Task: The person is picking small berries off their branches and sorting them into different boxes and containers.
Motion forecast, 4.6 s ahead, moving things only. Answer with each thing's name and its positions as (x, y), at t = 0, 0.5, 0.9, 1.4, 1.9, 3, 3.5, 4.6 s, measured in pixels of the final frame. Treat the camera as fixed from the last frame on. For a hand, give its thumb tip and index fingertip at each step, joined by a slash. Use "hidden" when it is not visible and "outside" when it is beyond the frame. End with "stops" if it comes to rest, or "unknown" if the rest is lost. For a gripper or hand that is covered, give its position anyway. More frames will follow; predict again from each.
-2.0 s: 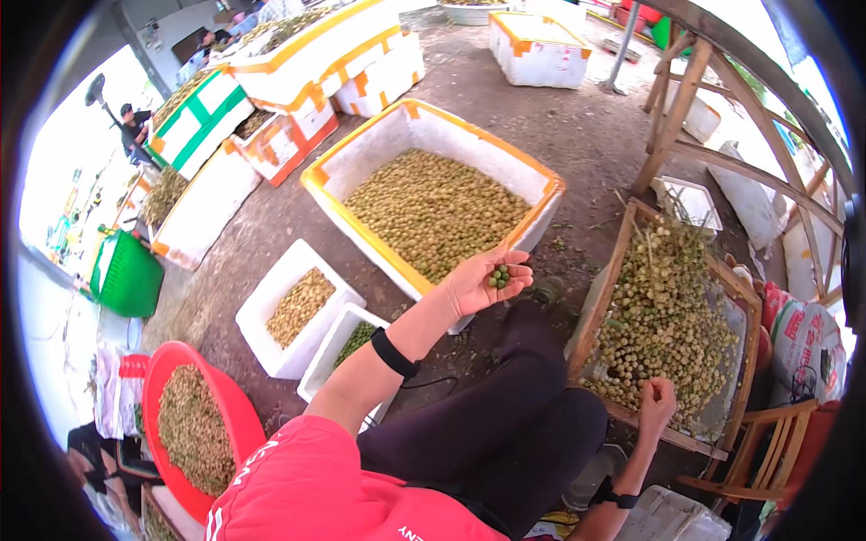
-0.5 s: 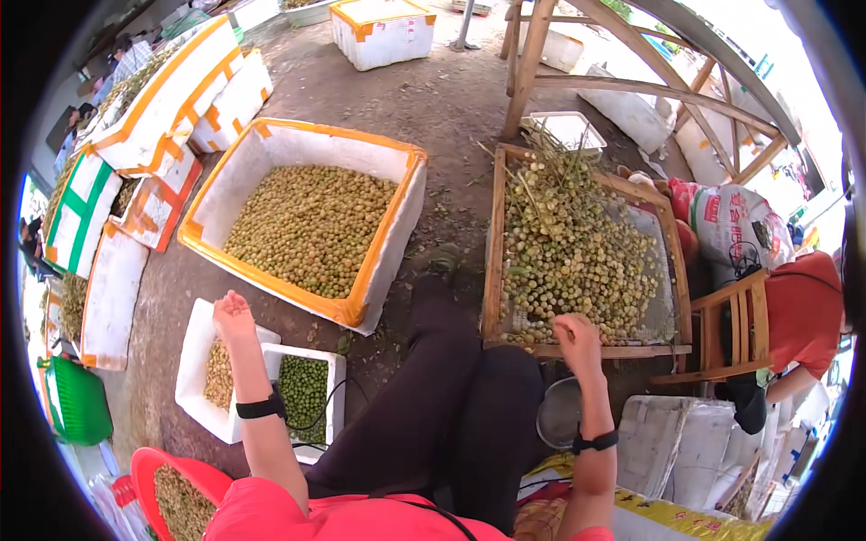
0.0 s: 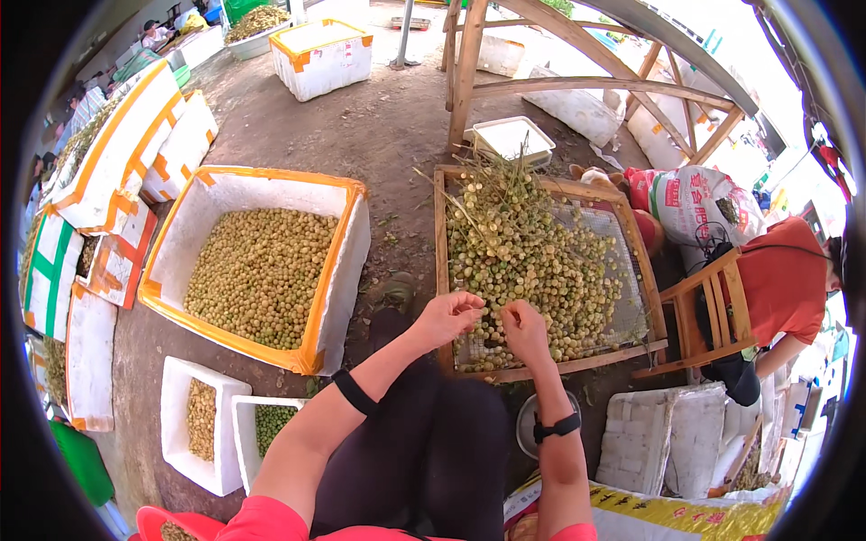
left hand: (481, 314)/(482, 307) (484, 328)/(487, 319) (484, 321)/(479, 318) (499, 326)/(503, 322) (476, 315)/(485, 313) unknown
right hand: (505, 314)/(507, 314) (489, 324)/(486, 328) (551, 321)/(555, 319) (503, 334)/(506, 323) (505, 364)/(507, 365) (566, 317)/(566, 317) (490, 318)/(490, 318) (548, 329)/(550, 333)

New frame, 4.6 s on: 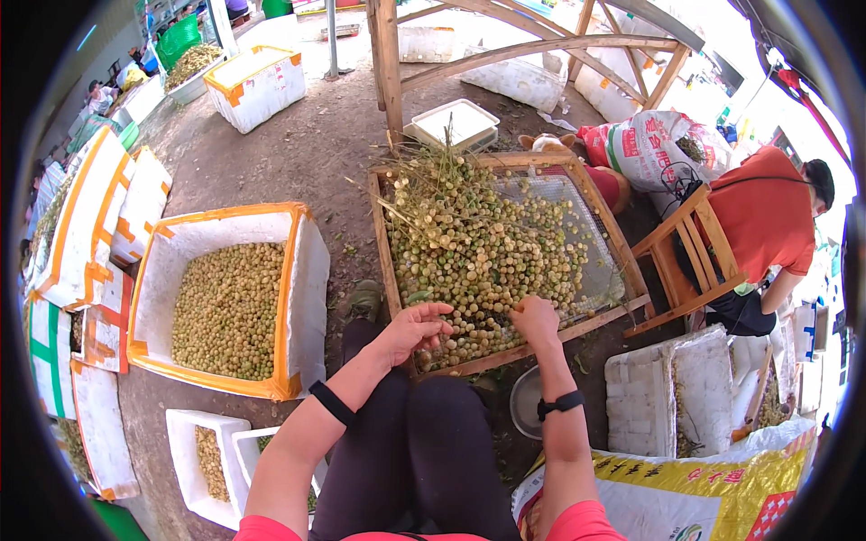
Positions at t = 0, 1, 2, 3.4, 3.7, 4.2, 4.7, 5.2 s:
left hand: (441, 323)/(451, 313) (428, 304)/(449, 313) (435, 320)/(446, 315) (446, 333)/(451, 321) (435, 345)/(437, 328) (237, 330)/(239, 329) (373, 295)/(379, 290) (434, 322)/(442, 318)
right hand: (515, 310)/(520, 313) (453, 322)/(451, 311) (511, 312)/(514, 308) (464, 329)/(460, 326) (455, 336)/(455, 337) (523, 380)/(516, 377) (538, 298)/(538, 298) (541, 300)/(551, 309)

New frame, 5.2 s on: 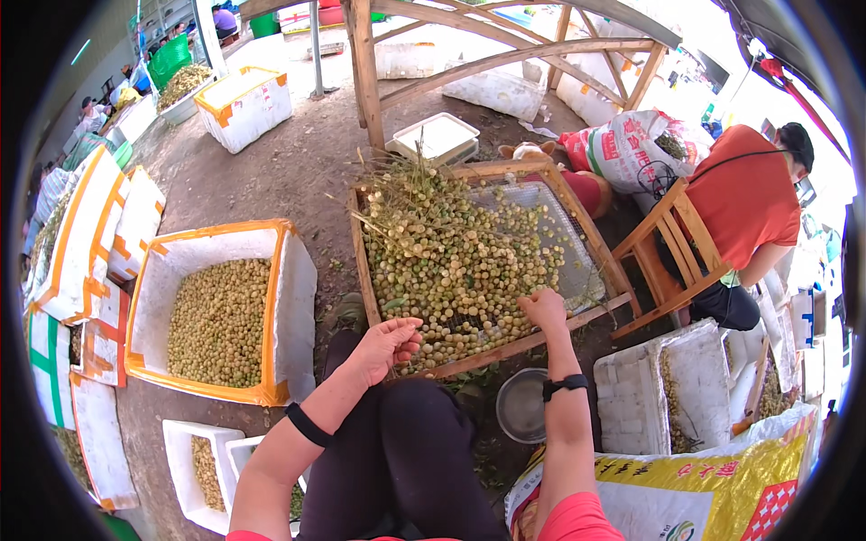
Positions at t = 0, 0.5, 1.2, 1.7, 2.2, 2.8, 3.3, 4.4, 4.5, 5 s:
handful of yellow-brown berries: hidden (412, 351) (409, 351) (412, 352) (412, 352) (412, 352) (424, 354) (421, 344) (428, 339) (426, 352)
left hand: (409, 327)/(418, 324) (417, 321)/(431, 326) (423, 327)/(429, 331) (424, 328)/(431, 332) (425, 327)/(431, 331) (425, 328)/(431, 331) (432, 326)/(444, 336) (428, 334)/(440, 317) (427, 329)/(440, 317) (426, 314)/(448, 333)
right hand: (519, 304)/(530, 313) (478, 321)/(477, 316) (510, 314)/(511, 310) (523, 335)/(529, 329) (533, 322)/(539, 319) (533, 324)/(536, 321) (472, 333)/(473, 332) (440, 328)/(436, 321) stops

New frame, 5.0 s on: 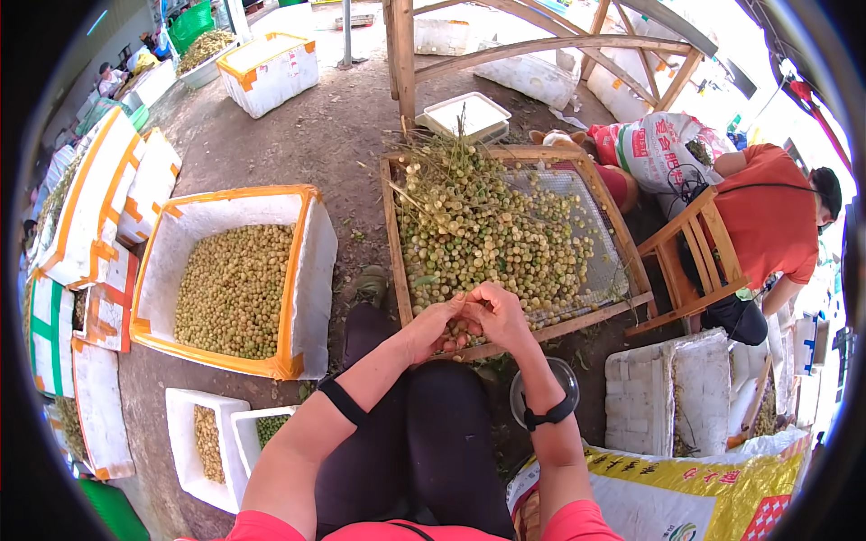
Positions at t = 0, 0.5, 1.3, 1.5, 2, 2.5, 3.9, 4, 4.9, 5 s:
handful of yellow-brown berries: (456, 333) (443, 331) (442, 317) (440, 316) (448, 321) (442, 316) (460, 334) (458, 334) (444, 322) (443, 322)
left hand: (460, 293)/(480, 315) (463, 306)/(462, 310) (449, 286)/(452, 298) (444, 281)/(450, 296) (457, 298)/(463, 297) (442, 286)/(458, 296) (478, 311)/(476, 316) (477, 311)/(474, 316) (457, 292)/(461, 293) (450, 288)/(459, 297)
right hand: (470, 306)/(472, 303) (502, 311)/(506, 311) (507, 307)/(506, 304) (516, 299)/(518, 297) (515, 300)/(517, 302) (491, 301)/(500, 301) (492, 309)/(491, 314) (497, 312)/(495, 318) (499, 318)/(505, 316) (492, 313)/(498, 311)

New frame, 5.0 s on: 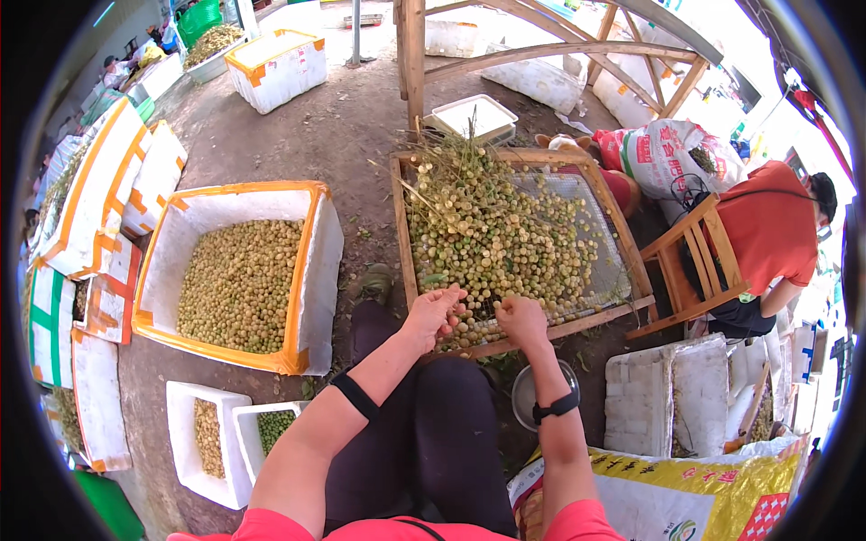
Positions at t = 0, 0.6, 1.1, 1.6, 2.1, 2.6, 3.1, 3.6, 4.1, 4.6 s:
handful of yellow-brown berries: (448, 319) (368, 297) (196, 402) (349, 330) (272, 350) hidden hidden hidden hidden hidden
left hand: (456, 285)/(464, 295) (346, 272)/(378, 271) (180, 395)/(184, 383) (329, 315)/(348, 301) (260, 329)/(269, 323) (175, 427)/(180, 428) (347, 296)/(353, 284) (456, 314)/(458, 311) stops
right hand: (496, 311)/(502, 310) (491, 310)/(495, 311) (523, 321)/(526, 325) (393, 332)/(398, 330) (489, 336)/(489, 334) (462, 334)/(463, 332) (503, 319)/(503, 315) (476, 329)/(468, 323) (501, 330)/(504, 327) (495, 318)/(500, 314)

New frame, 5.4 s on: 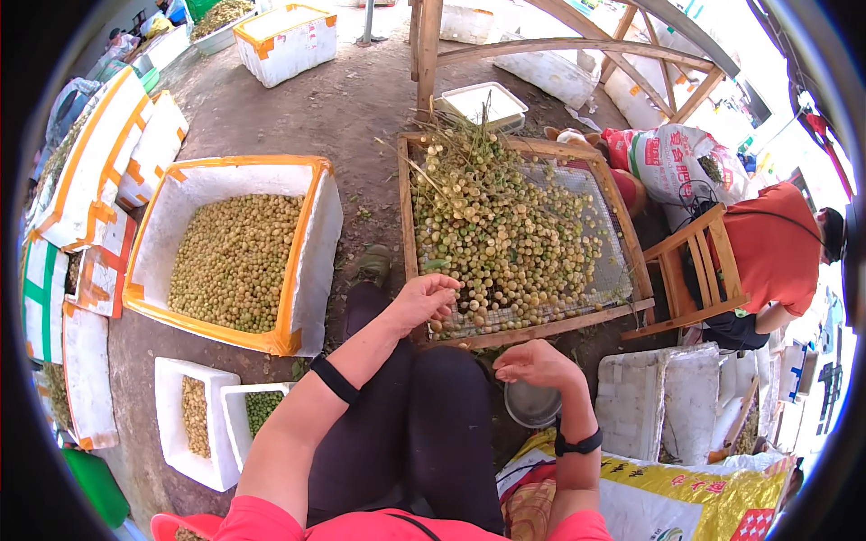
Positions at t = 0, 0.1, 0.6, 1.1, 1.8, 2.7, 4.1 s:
left hand: (456, 294)/(459, 289) (456, 294)/(459, 293) (457, 295)/(459, 294) (462, 288)/(468, 281) (449, 282)/(453, 278) (446, 288)/(448, 253) (430, 258)/(432, 256)
right hand: (504, 361)/(503, 361) (522, 349)/(524, 348) (519, 320)/(519, 317) (479, 274)/(476, 281) (495, 290)/(493, 287) (485, 285)/(468, 259) (448, 273)/(448, 269)

